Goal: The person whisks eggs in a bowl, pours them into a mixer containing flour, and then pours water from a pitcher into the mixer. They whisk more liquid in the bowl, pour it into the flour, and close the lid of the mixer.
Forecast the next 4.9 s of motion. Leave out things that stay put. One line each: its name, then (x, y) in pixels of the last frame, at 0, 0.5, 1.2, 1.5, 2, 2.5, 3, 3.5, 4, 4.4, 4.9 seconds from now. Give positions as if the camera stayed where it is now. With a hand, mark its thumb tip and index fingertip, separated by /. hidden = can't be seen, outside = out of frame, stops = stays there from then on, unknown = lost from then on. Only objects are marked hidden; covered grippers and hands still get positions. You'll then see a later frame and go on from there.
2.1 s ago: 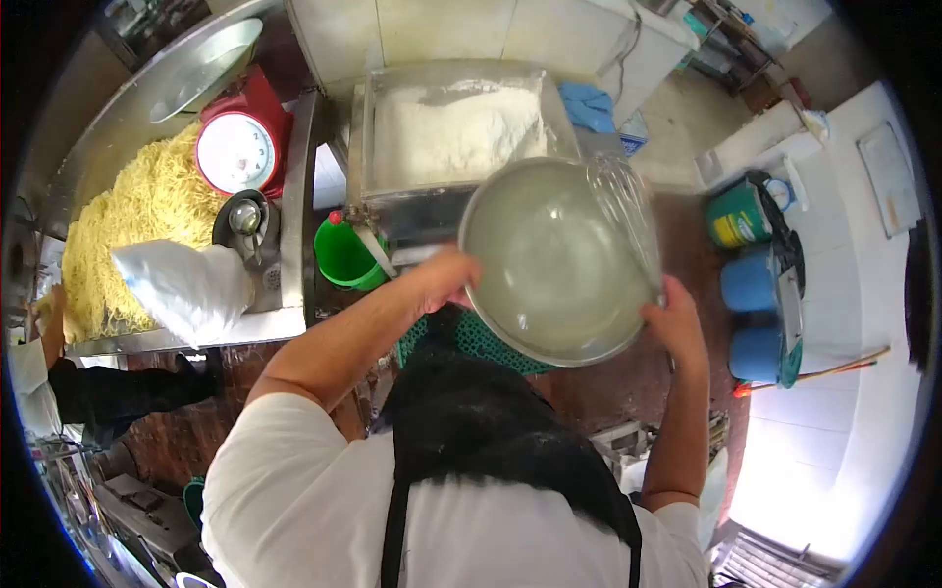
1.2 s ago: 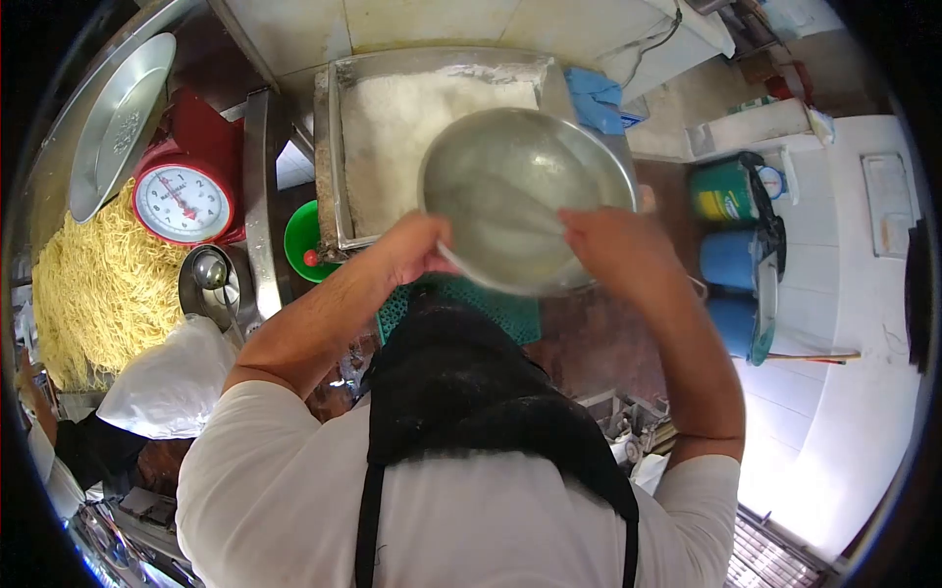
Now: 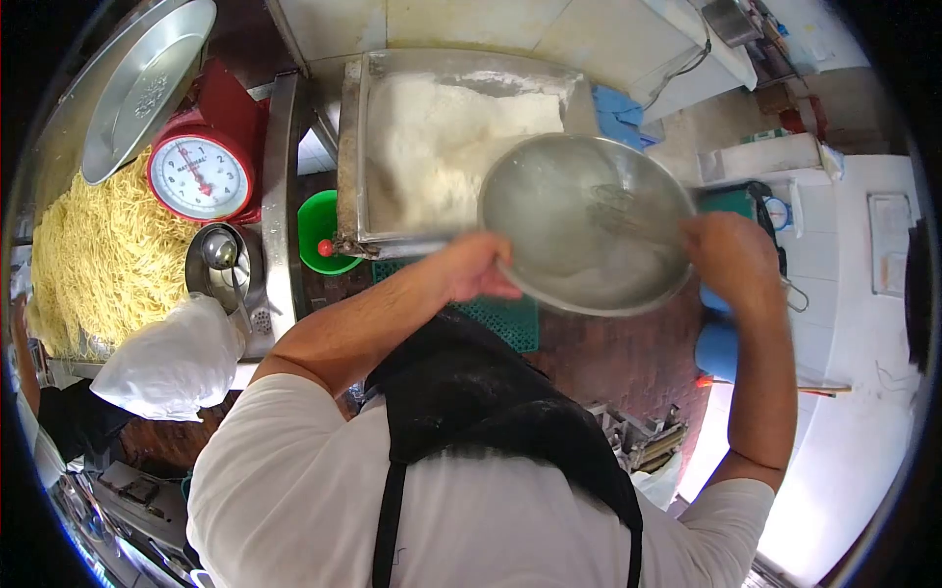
large steel mixing bowl: (586, 223) (582, 188) (596, 195) (593, 167) (597, 130) (635, 194) (646, 423) (525, 578) outside (330, 568) (284, 525)
wire whisk: (655, 225) (654, 196) (671, 198) (643, 161) (585, 67) (671, 159) (617, 467) outside (420, 587) (339, 567) (292, 532)
left hand: (510, 257)/(522, 257) (509, 236)/(525, 236) (519, 240)/(533, 241) (521, 234)/(543, 228) (546, 222)/(574, 207) (566, 250)/(590, 247) (589, 409)/(593, 393) (525, 560)/(522, 557) (450, 587)/(445, 586) (362, 581)/(361, 576) (310, 556)/(313, 550)
right hand: (699, 245)/(697, 237) (692, 209)/(695, 211) (696, 202)/(704, 198) (699, 177)/(721, 169) (645, 84)/(669, 69) (713, 199)/(730, 199) (604, 484)/(611, 471) (502, 583)/(506, 583) outside (237, 521)/(227, 515) (215, 499)/(216, 495)

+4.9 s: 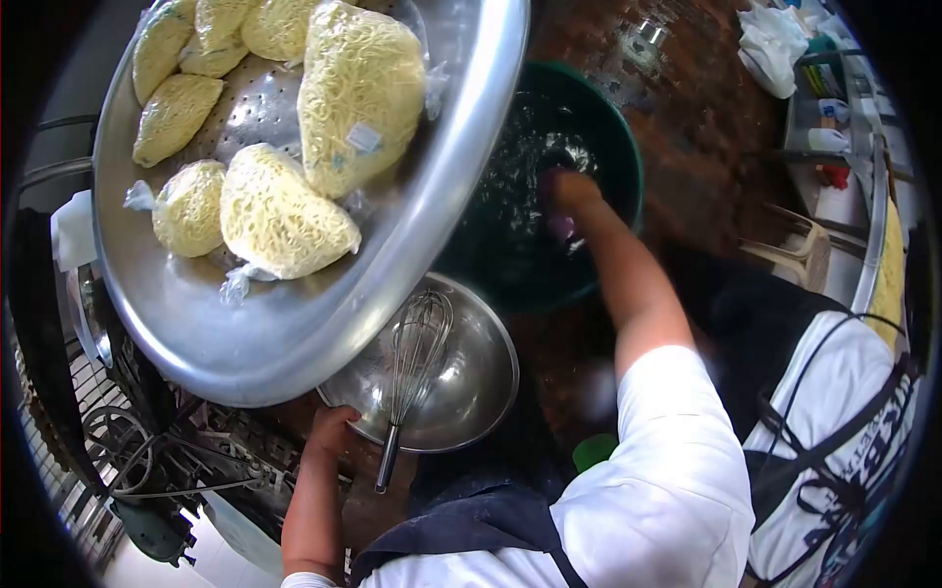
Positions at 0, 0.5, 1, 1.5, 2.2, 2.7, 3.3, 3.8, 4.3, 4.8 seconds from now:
large steel mixing bowl: (427, 367) (438, 340) (415, 340) (410, 338) (421, 346) (442, 356) (404, 358) (369, 359) (358, 374) (307, 440)
wire whisk: (406, 375) (412, 362) (413, 369) (409, 372) (407, 378) (407, 385) (400, 394) (381, 393) (374, 405) (315, 486)
pink plastic cup: (559, 206) (534, 186) (516, 246) (558, 322) (559, 231) (553, 214) (545, 192) (553, 298) (598, 266) (503, 148)
left hand: (353, 416)/(354, 397) (364, 394)/(363, 378) (367, 385)/(370, 379) (368, 389)/(369, 383) (361, 396)/(364, 388) (362, 393)/(362, 387) (359, 411)/(360, 395) (348, 422)/(346, 401) (347, 437)/(343, 418) (344, 488)/(341, 482)
right hand: (557, 194)/(556, 191) (544, 211)/(541, 206) (526, 300)/(520, 291) (467, 371)/(472, 354) (529, 224)/(541, 207) (520, 221)/(526, 226) (530, 244)/(520, 238) (420, 411)/(423, 383) (416, 396)/(424, 345) (328, 504)/(294, 455)

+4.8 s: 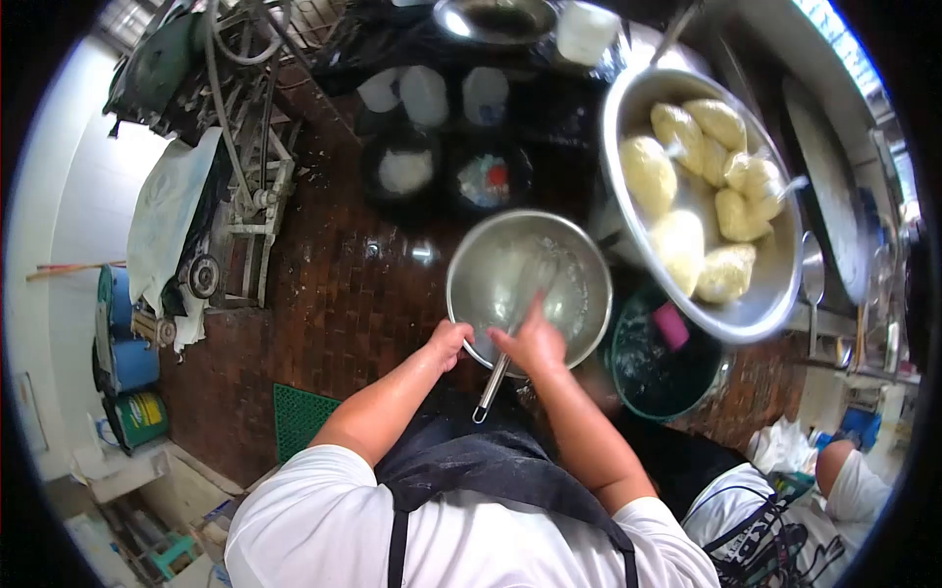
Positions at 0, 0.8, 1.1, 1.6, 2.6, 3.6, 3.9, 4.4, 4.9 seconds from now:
large steel mixing bowl: (528, 291) (252, 376) (204, 467) (209, 581) outside (187, 363) (268, 194) (362, 40) (376, 24)
wire whisk: (521, 316) (236, 351) (161, 473) outside outside (127, 416) (210, 231) (341, 40) outside
left hand: (473, 335)/(473, 330) (263, 439)/(265, 425) (235, 514)/(233, 501) outside outside (208, 419)/(212, 410) (247, 261)/(260, 253) (333, 79)/(338, 80) (348, 31)/(355, 41)
right hand: (502, 332)/(553, 292) (283, 349)/(274, 322) (196, 432)/(188, 421) (177, 551)/(173, 545) outside (178, 401)/(176, 372) (258, 244)/(271, 210) (502, 48)/(521, 47) outside

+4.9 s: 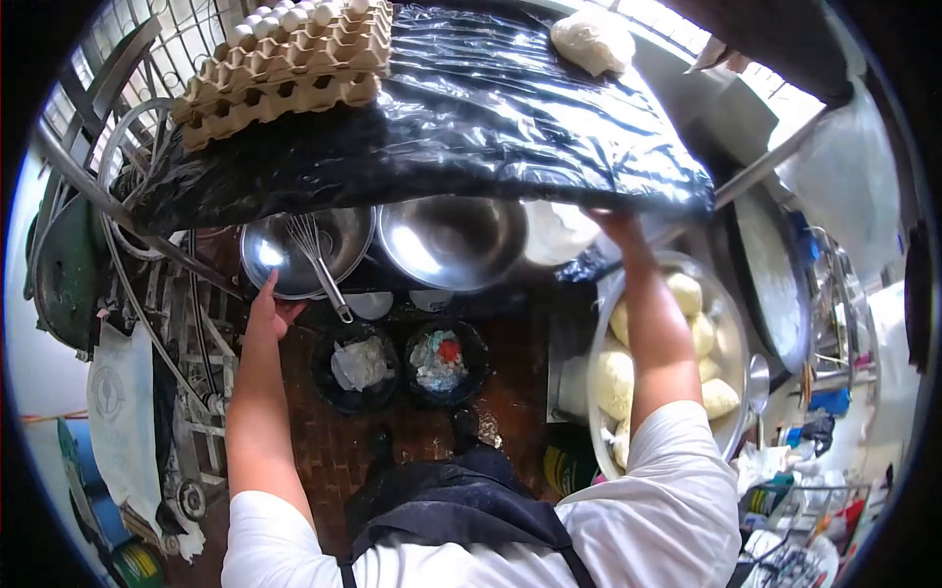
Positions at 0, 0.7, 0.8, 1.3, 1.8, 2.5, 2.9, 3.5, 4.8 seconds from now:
white plastic pitcher: (559, 232) (552, 239) (560, 241) (552, 294) (326, 554) hidden hidden hidden hidden
left hand: (275, 271)/(286, 275) (300, 314)/(308, 324) (343, 373)/(338, 383) (350, 506)/(350, 512) outside outside outside outside outside
right hand: (583, 208)/(602, 183) (595, 191)/(595, 175) (600, 195)/(598, 179) (581, 268)/(581, 273) outside/(303, 586) unknown

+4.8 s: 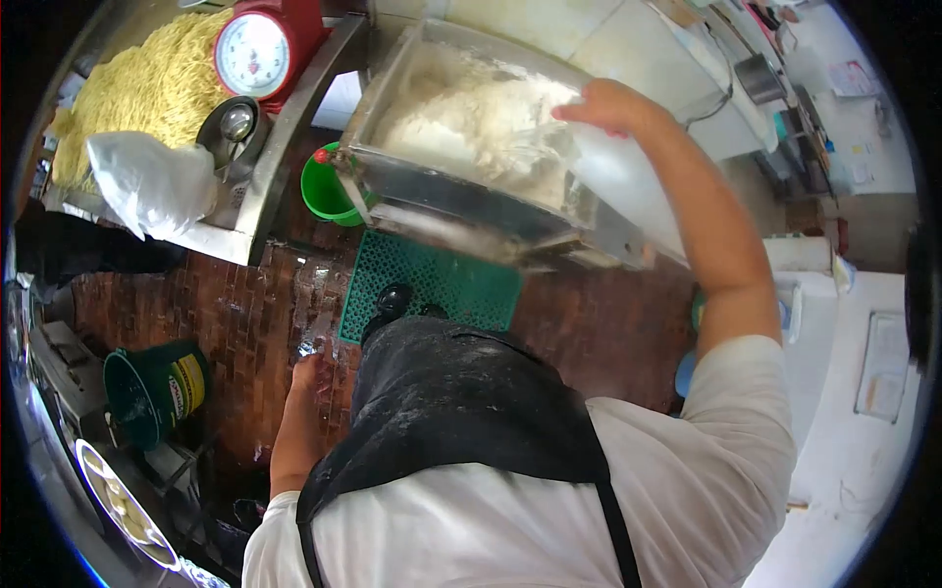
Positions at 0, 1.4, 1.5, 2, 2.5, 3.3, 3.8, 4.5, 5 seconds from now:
white plastic pitcher: (626, 179) (265, 456) (231, 511) outside outside hidden hidden hidden hidden
steel mixer lid with handle: (732, 421) (732, 421) (732, 421) (732, 421) (732, 421) (732, 421) (732, 421) (736, 416) (745, 381)
left hand: (320, 355)/(323, 357) (326, 540)/(333, 536) (332, 554)/(338, 549) (389, 568)/(394, 560) (349, 533)/(353, 519) (633, 409)/(629, 396) (661, 341)/(660, 332) (698, 419)/(691, 415) (668, 450)/(660, 450)
right hand: (557, 115)/(595, 116) (243, 479)/(250, 464) (231, 526)/(229, 509) (189, 576)/(187, 579) outside (579, 534)/(576, 531) (734, 432)/(733, 432) (738, 424)/(737, 427) (750, 391)/(751, 388)

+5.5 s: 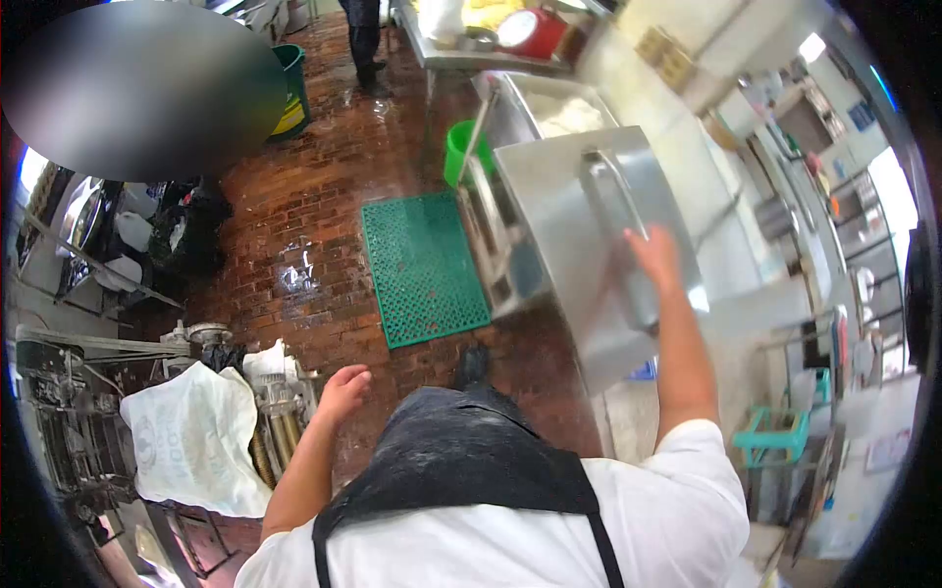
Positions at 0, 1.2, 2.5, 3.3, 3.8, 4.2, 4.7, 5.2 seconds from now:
steel mixer lid with handle: (601, 243) (569, 128) (561, 102) (558, 112) (560, 117) (563, 117) (552, 124) (547, 143)
left hand: (367, 374)/(369, 371) (379, 111)/(373, 119) (535, 66)/(526, 73) (538, 70)/(526, 75) (535, 66)/(525, 71) (536, 68)/(524, 74) (539, 75)/(528, 77) unknown
right hand: (629, 235)/(644, 240) (577, 109)/(593, 115) (594, 135)/(613, 157) (615, 161)/(625, 174) (620, 167)/(626, 184) (618, 173)/(628, 185) (614, 162)/(626, 172) (615, 160)/(626, 171)

